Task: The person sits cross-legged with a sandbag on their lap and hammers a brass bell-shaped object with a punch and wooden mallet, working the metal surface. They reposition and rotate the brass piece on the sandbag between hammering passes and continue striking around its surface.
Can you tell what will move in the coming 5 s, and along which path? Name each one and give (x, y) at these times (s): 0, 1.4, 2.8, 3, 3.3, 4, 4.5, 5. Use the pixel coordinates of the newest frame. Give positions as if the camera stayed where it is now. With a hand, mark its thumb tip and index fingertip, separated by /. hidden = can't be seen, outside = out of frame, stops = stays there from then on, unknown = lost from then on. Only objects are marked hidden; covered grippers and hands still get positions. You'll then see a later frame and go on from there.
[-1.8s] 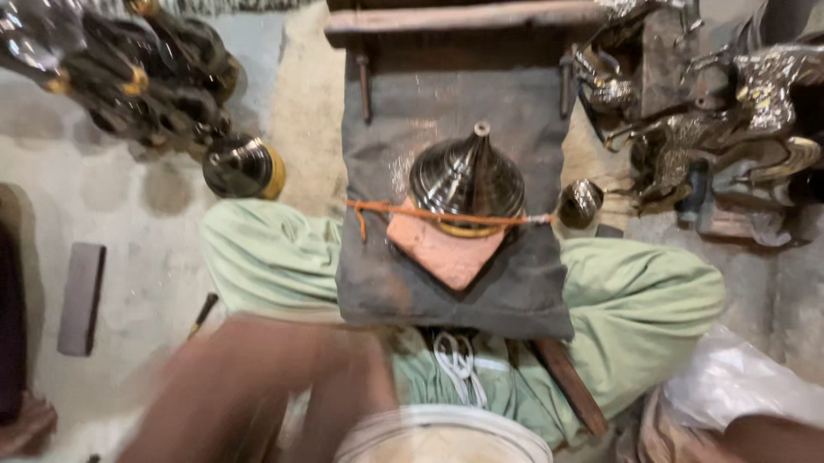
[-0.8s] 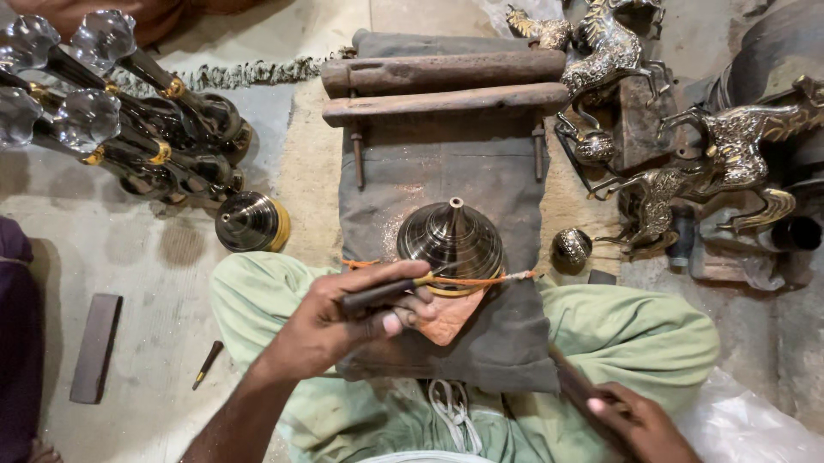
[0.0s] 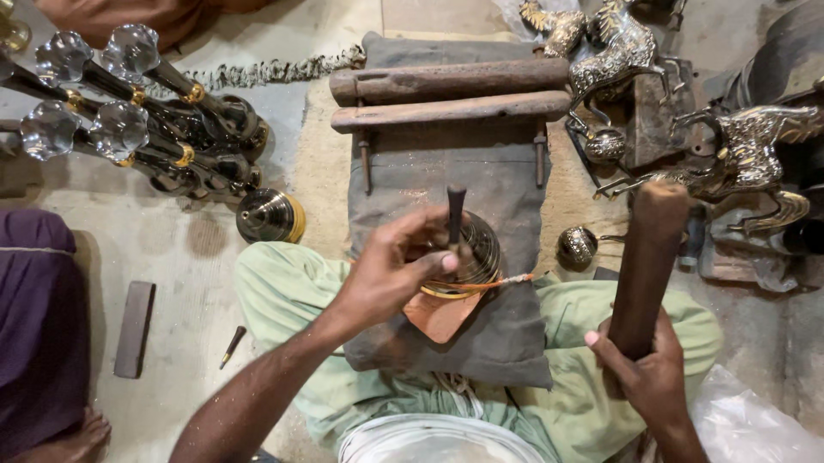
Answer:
dark metal engraving punch: (455, 221) (493, 236) (521, 290) (521, 291) (519, 276) (447, 237) (430, 248) (468, 235)
flat wooden mallet stick: (646, 273) (640, 199) (602, 337) (601, 344) (648, 303) (544, 178) (520, 188) (570, 196)
left hand: (457, 266)/(462, 218) (477, 264)/(502, 216) (473, 283)/(538, 280) (479, 283)/(536, 280) (475, 284)/(533, 269) (441, 263)/(442, 215) (434, 270)/(424, 229) (450, 263)/(466, 212)
right hand: (592, 336)/(616, 313) (633, 285)/(640, 224) (596, 361)/(631, 340) (591, 357)/(630, 335) (619, 326)/(661, 306) (656, 217)/(622, 158) (639, 198)/(584, 134) (642, 248)/(635, 175)

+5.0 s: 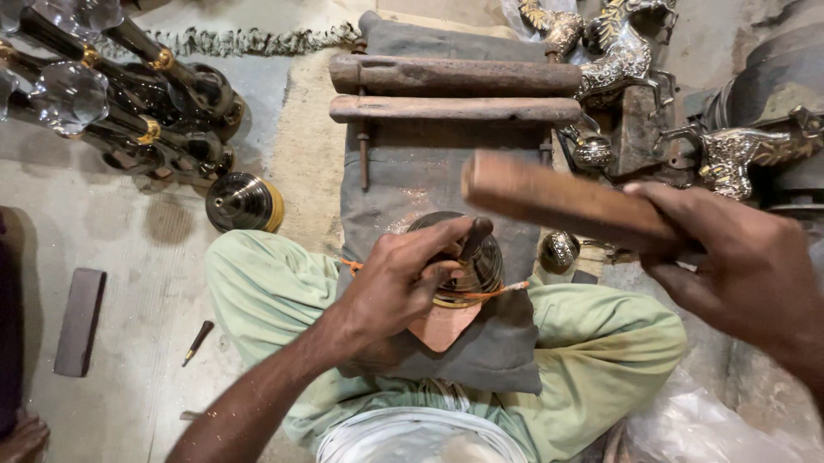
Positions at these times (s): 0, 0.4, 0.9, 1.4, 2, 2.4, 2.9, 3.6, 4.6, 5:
dark metal engraving punch: (474, 242) (486, 249) (519, 297) (520, 300) (482, 245) (437, 238) (477, 252) (503, 305) (433, 227) (436, 230)
flat wooden mallet stick: (579, 208) (664, 192) (682, 337) (729, 336) (646, 189) (560, 158) (599, 241) (614, 337) (563, 177) (558, 192)
left hand: (452, 270)/(475, 219) (453, 274)/(488, 234) (478, 295)/(531, 286) (472, 299)/(531, 290) (454, 264)/(490, 229) (444, 270)/(433, 225) (435, 265)/(482, 227) (467, 300)/(522, 293) (435, 262)/(434, 204) (436, 264)/(435, 216)
right hand: (639, 261)/(641, 190) (656, 277)/(663, 227) (613, 329)/(647, 311) (626, 323)/(669, 306) (654, 259)/(659, 193) (661, 218)/(636, 150) (648, 283)/(663, 226) (609, 340)/(643, 330) (645, 234)/(625, 158) (667, 237)/(629, 160)

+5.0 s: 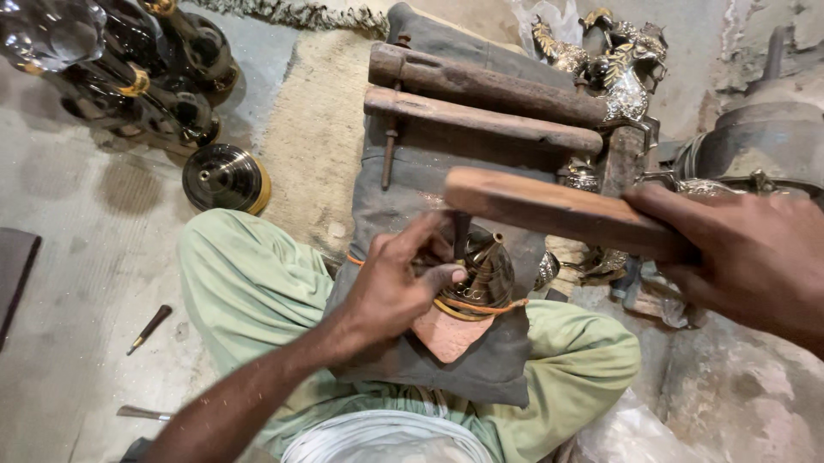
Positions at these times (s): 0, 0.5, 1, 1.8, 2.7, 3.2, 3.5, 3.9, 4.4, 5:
dark metal engraving punch: (461, 238) (506, 266) (516, 303) (512, 306) (446, 223) (484, 247) (491, 272) (492, 294) (496, 283) (465, 224)
flat wooden mallet stick: (573, 216) (622, 277) (601, 342) (706, 355) (562, 182) (668, 210) (604, 281) (597, 322) (612, 313) (579, 200)
left hand: (458, 272)/(461, 224) (463, 276)/(520, 245) (473, 308)/(528, 298) (457, 292)/(533, 299) (445, 259)/(445, 207) (457, 271)/(497, 231) (460, 276)/(518, 252) (446, 289)/(518, 288) (457, 287)/(519, 280) (450, 254)/(470, 202)
right hand: (671, 272)/(644, 197) (640, 324)/(670, 269) (614, 356)/(640, 345) (639, 336)/(664, 310) (651, 223)/(624, 153) (640, 286)/(669, 225) (639, 313)/(666, 270) (632, 336)/(657, 304) (636, 316)/(679, 288) (653, 249)/(644, 173)

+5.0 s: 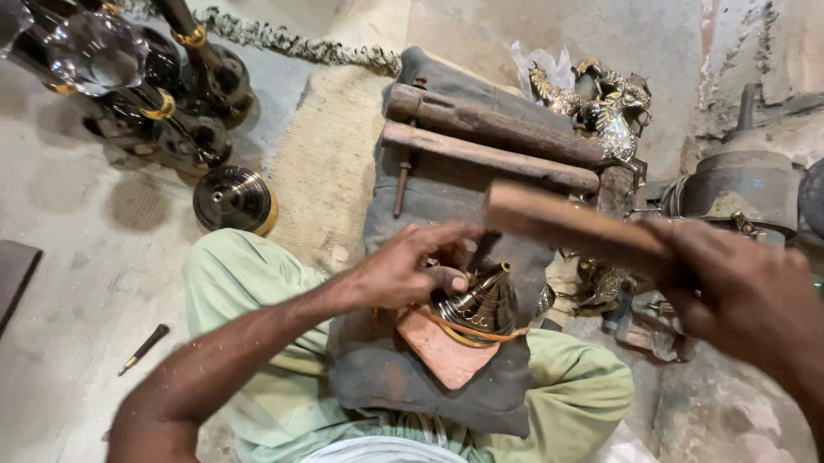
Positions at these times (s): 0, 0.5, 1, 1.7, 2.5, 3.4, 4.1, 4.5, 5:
dark metal engraving punch: (480, 253) (455, 238) (436, 248) (454, 260) (476, 282) (486, 281) (540, 298) (501, 284) (468, 276)
flat wooden mallet stick: (586, 234) (545, 187) (583, 246) (669, 222) (521, 229) (523, 235) (601, 260) (565, 266) (525, 215)
left hand: (466, 282)/(486, 233) (455, 275)/(453, 220) (454, 288)/(445, 228) (475, 304)/(466, 245) (482, 302)/(483, 263) (475, 298)/(488, 257) (497, 310)/(553, 281) (491, 299)/(536, 267) (475, 300)/(468, 274)
right hand: (656, 282)/(646, 212) (657, 239)/(620, 189) (603, 308)/(618, 256) (566, 292)/(584, 271) (578, 267)/(583, 240) (612, 260)/(596, 215) (609, 295)/(640, 274) (614, 291)/(630, 254) (626, 271)/(619, 238)

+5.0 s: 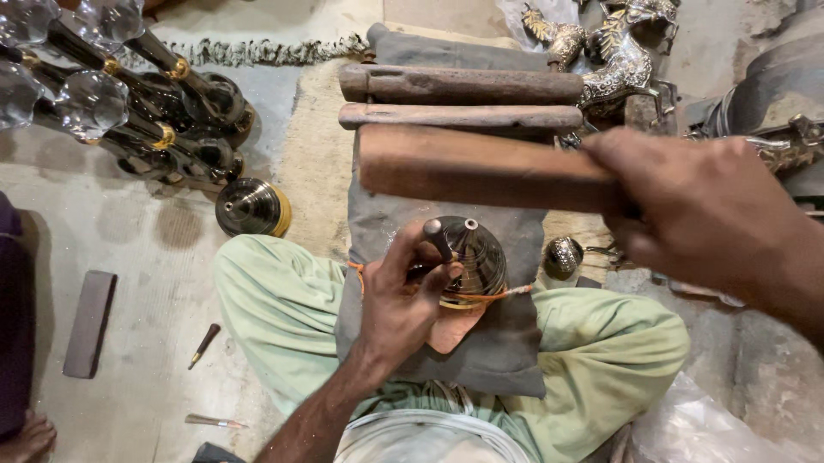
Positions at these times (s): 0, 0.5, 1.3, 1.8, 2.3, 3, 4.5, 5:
dark metal engraving punch: (440, 244) (442, 243) (490, 249) (431, 236) (435, 225) (489, 253) (440, 217) (467, 232)
flat wooden mallet stick: (496, 171) (512, 188) (650, 229) (504, 157) (521, 151) (626, 220) (553, 162) (593, 199)
left hand: (452, 267)/(438, 242) (440, 258)/(441, 234) (455, 267)/(505, 235) (439, 259)/(432, 219) (442, 253)/(439, 216) (457, 269)/(499, 243) (441, 245)/(439, 209) (448, 254)/(476, 210)
right hand: (614, 213)/(605, 178) (617, 189)/(599, 146) (623, 240)/(640, 213) (619, 192)/(594, 131) (633, 177)/(613, 119) (656, 266)/(691, 212) (642, 192)/(624, 142) (659, 248)/(650, 178)

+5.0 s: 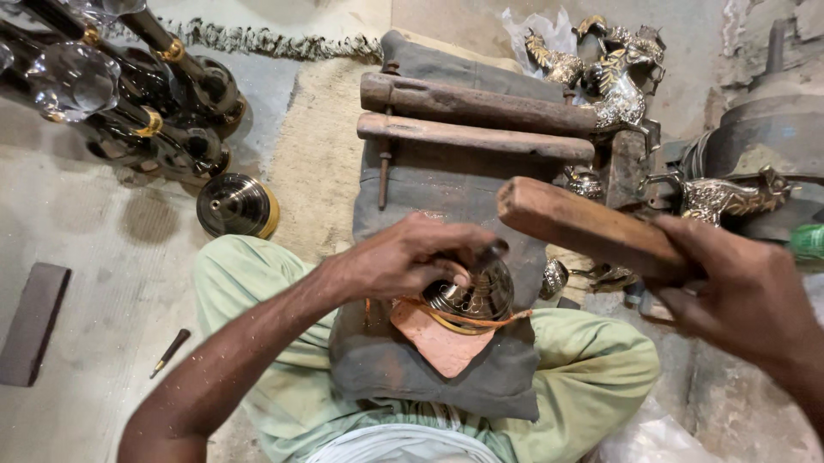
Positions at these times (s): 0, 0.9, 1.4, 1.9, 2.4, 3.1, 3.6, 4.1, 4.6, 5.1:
dark metal engraving punch: (485, 258) (460, 230) (429, 229) (472, 199) (474, 193) (506, 258) (514, 254) (528, 254) (535, 274) (539, 266)
flat wooden mallet stick: (599, 231) (580, 150) (528, 188) (570, 246) (544, 245) (578, 239) (562, 222) (586, 246) (551, 293) (582, 284)
dark brass bell-shaped piece: (471, 288) (471, 288) (471, 288) (464, 282) (478, 284) (516, 303) stops
left hand: (464, 278)/(497, 238) (451, 266)/(460, 215) (442, 260)/(434, 217) (472, 252)/(456, 229) (482, 248)/(458, 221) (500, 286)/(515, 235) (494, 280)/(523, 232) (501, 279)/(533, 238) (504, 287)/(543, 255) (498, 281)/(552, 249)
right hand: (657, 284)/(656, 219) (663, 231)/(640, 179) (617, 219)/(594, 167) (570, 317)/(582, 266) (536, 324)/(542, 292) (576, 311)/(596, 276) (607, 291)/(609, 242) (600, 313)/(611, 269) (561, 352)/(574, 317) (568, 333)/(595, 289)

